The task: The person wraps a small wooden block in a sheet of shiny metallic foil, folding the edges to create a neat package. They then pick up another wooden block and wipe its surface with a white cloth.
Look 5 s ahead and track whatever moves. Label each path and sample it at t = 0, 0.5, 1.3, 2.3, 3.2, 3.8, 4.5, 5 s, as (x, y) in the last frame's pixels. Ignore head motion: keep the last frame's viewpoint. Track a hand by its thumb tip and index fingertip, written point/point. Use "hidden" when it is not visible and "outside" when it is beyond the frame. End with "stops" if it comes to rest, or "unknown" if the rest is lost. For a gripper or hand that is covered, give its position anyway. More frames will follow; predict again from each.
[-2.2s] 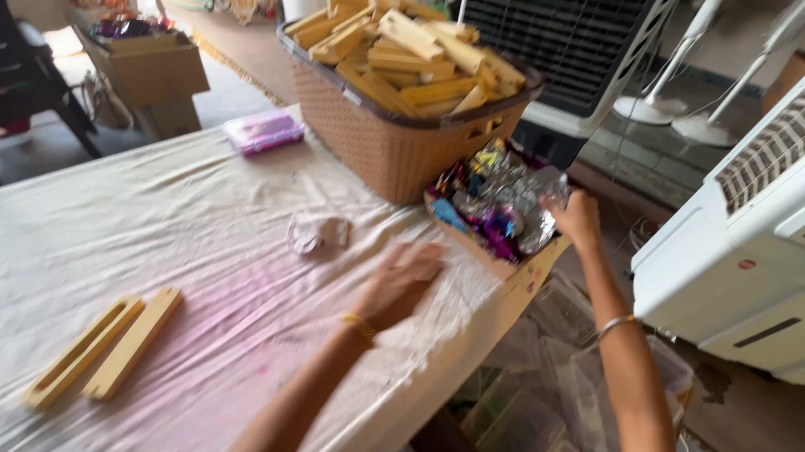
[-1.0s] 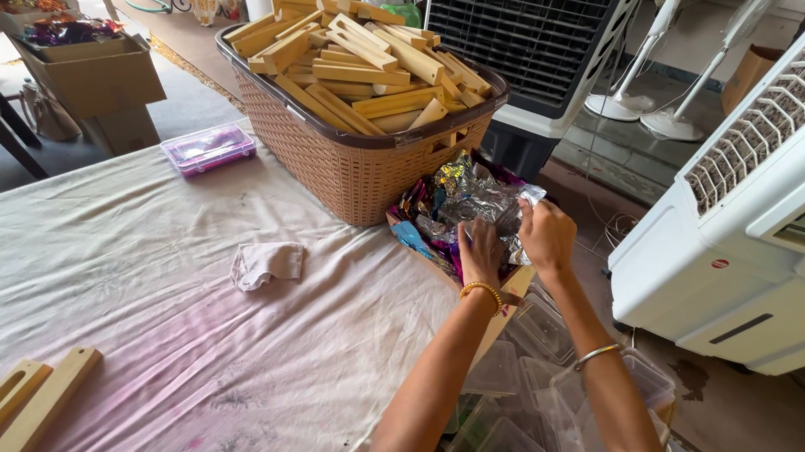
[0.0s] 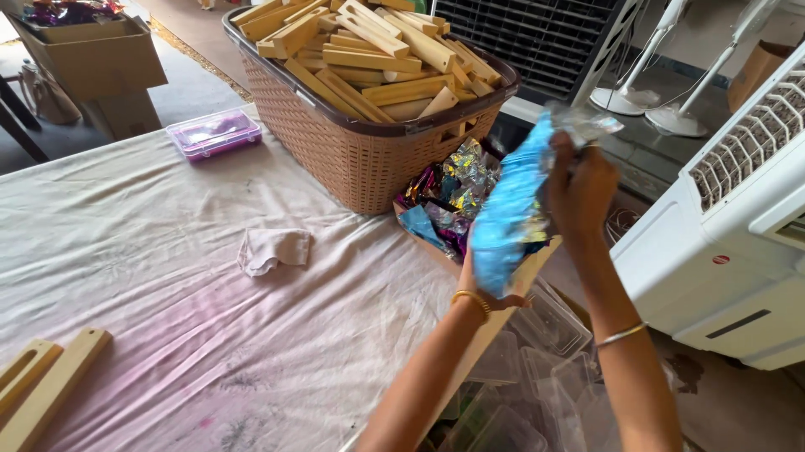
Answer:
silver and blue foil sheet: (516, 201) (270, 268) (185, 323) (193, 354) (187, 376) (171, 386) (164, 376) (189, 386)
left hand: (523, 311)/(515, 244) (137, 281)/(188, 274) (81, 366)/(82, 349) (67, 381)/(70, 376) (76, 382)/(63, 386) (65, 378)/(52, 387) (54, 374)/(40, 388) (46, 388)/(18, 361)
right hand: (570, 141)/(579, 158) (230, 215)/(258, 204) (175, 285)/(217, 282) (185, 300)/(210, 295) (167, 305)/(178, 291) (117, 352)/(110, 345) (143, 335)/(141, 331) (140, 351)/(131, 347)

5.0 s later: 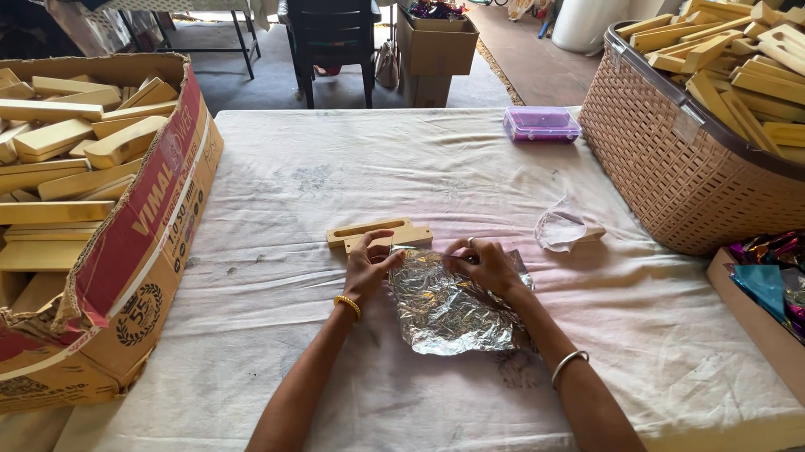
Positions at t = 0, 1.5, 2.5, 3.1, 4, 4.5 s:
silver and blue foil sheet: (455, 304) (465, 318) (454, 340) (457, 332) (462, 338) (458, 330)
left hand: (404, 254)/(392, 230) (421, 264)/(420, 255) (429, 268)/(428, 262) (427, 265)/(420, 265) (429, 278)/(430, 274) (421, 262)/(417, 259)
right hand: (450, 260)/(445, 255) (415, 286)/(420, 256) (442, 251)/(439, 247) (431, 258)/(430, 249) (453, 246)/(451, 248) (509, 240)/(517, 243)

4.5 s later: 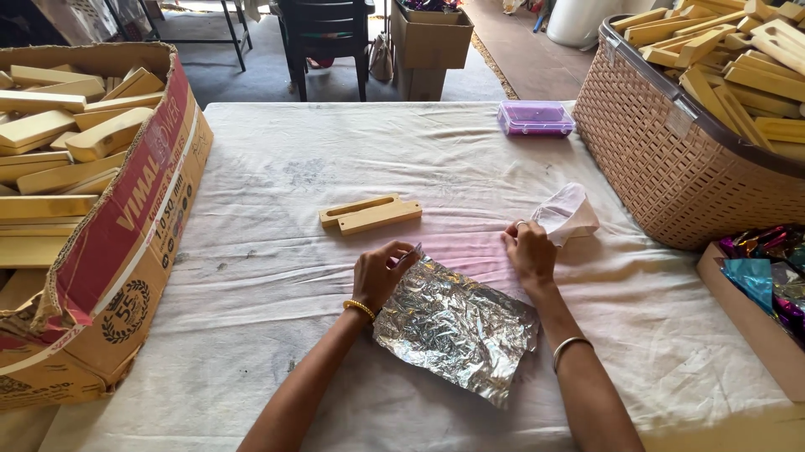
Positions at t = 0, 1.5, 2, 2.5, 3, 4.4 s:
silver and blue foil sheet: (453, 325) (452, 336) (462, 338) (467, 343) stops
left hand: (416, 257)/(412, 254) (424, 258)/(423, 253) (426, 260)/(423, 248) (429, 265)/(423, 250) stops
right hand: (504, 235)/(512, 238) (435, 253)/(432, 255) (447, 244)/(447, 251) (433, 258)/(434, 262) stops

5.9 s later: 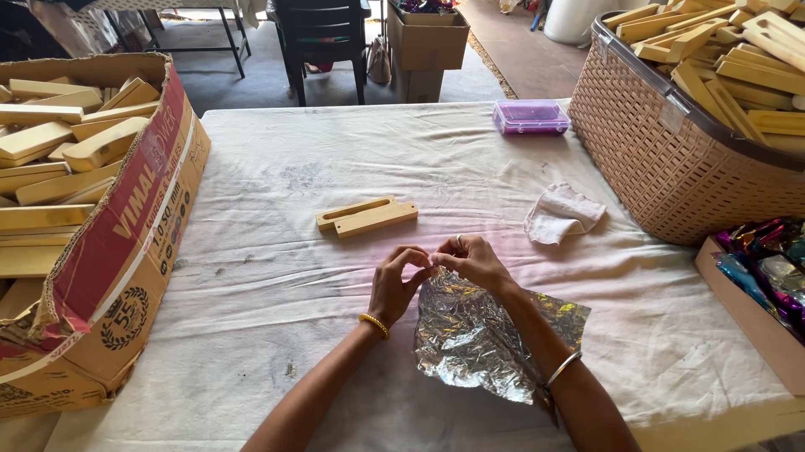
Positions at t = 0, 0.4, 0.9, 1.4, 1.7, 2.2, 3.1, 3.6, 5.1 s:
silver and blue foil sheet: (484, 339) (486, 341) (476, 328) (446, 323) (440, 328) (445, 321) (431, 357) (424, 360) (432, 361)
left hand: (435, 270)/(427, 261) (437, 275)/(430, 266) (427, 263)/(422, 259) (400, 247)/(392, 247) (403, 248)/(393, 240) (402, 257)/(404, 252) (423, 273)/(419, 265) stops
right hand: (434, 258)/(438, 258) (443, 256)/(445, 259) (506, 220)/(512, 220) (484, 246)/(503, 256) (437, 250)/(441, 232) (440, 250)/(447, 255) (432, 257)/(435, 259) stops

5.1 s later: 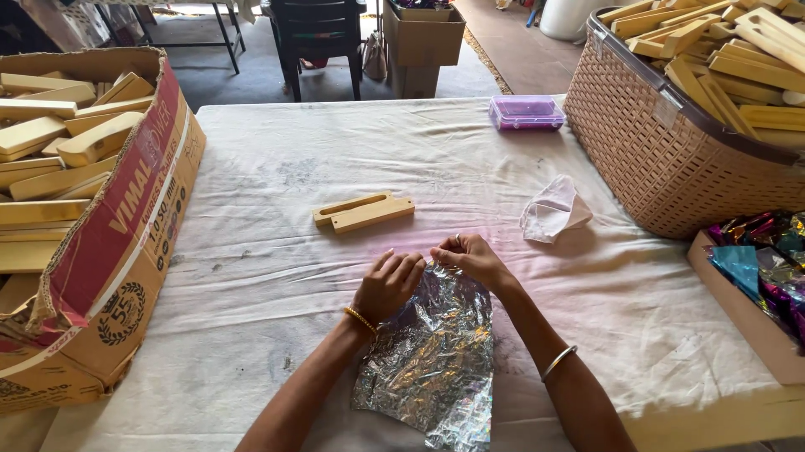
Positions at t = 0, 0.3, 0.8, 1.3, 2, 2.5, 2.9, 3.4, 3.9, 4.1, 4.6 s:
silver and blue foil sheet: (430, 357) (431, 356) (410, 343) (386, 300) (363, 306) (368, 300) (372, 299) (348, 291) (356, 297) (409, 308) (442, 281)
left hand: (420, 269)/(420, 259) (421, 272)/(424, 261) (427, 258)/(423, 260) (443, 271)/(418, 232) (416, 249)/(407, 253) (416, 244)/(411, 248) (408, 239)/(403, 245) (366, 226)/(364, 233) (375, 227)/(373, 224) (376, 240)/(371, 209) (435, 292)/(423, 248)
right hand: (433, 250)/(436, 259) (436, 255)/(438, 258) (438, 243)/(438, 250) (436, 239)/(436, 240) (437, 236)/(436, 240) (434, 238)/(433, 242) (435, 237)/(433, 242) (515, 210)/(523, 216) (436, 233)/(447, 229) (417, 275)/(413, 233) (462, 234)/(488, 223)

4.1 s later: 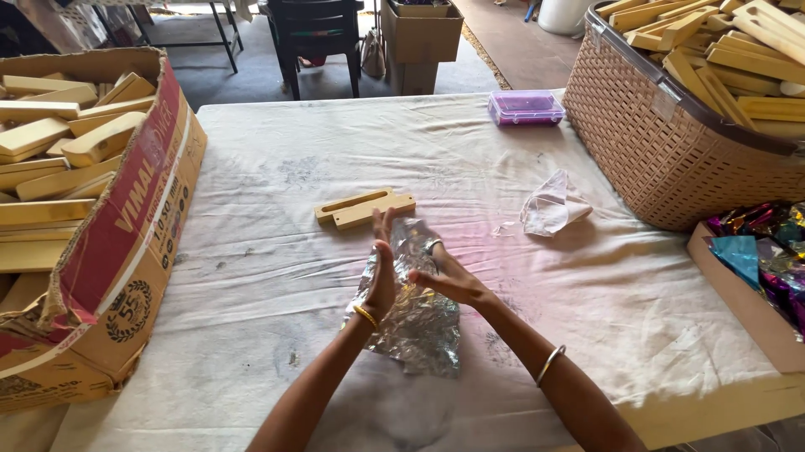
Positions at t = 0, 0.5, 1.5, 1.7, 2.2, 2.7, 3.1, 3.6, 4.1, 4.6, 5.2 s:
silver and blue foil sheet: (409, 305) (441, 278) (436, 280) (437, 273) (430, 275) (429, 272) (434, 274) (432, 274) (437, 273) (436, 274) (435, 294)
left hand: (374, 237)/(370, 206) (434, 289)/(422, 245) (430, 288)/(402, 227) (449, 278)/(432, 246) (444, 311)/(400, 243) (440, 318)/(397, 240) (443, 316)/(390, 240) (441, 318)/(390, 242) (438, 300)/(393, 239) (397, 260)/(388, 234) (452, 289)/(437, 243)
right hand: (417, 272)/(411, 230) (461, 231)/(487, 220) (427, 243)/(449, 216) (441, 231)/(470, 207) (406, 264)/(401, 230) (426, 237)/(430, 210) (423, 245)/(432, 213) (427, 245)/(438, 211) (428, 247)/(443, 209) (425, 248)/(446, 218) (408, 286)/(395, 242)

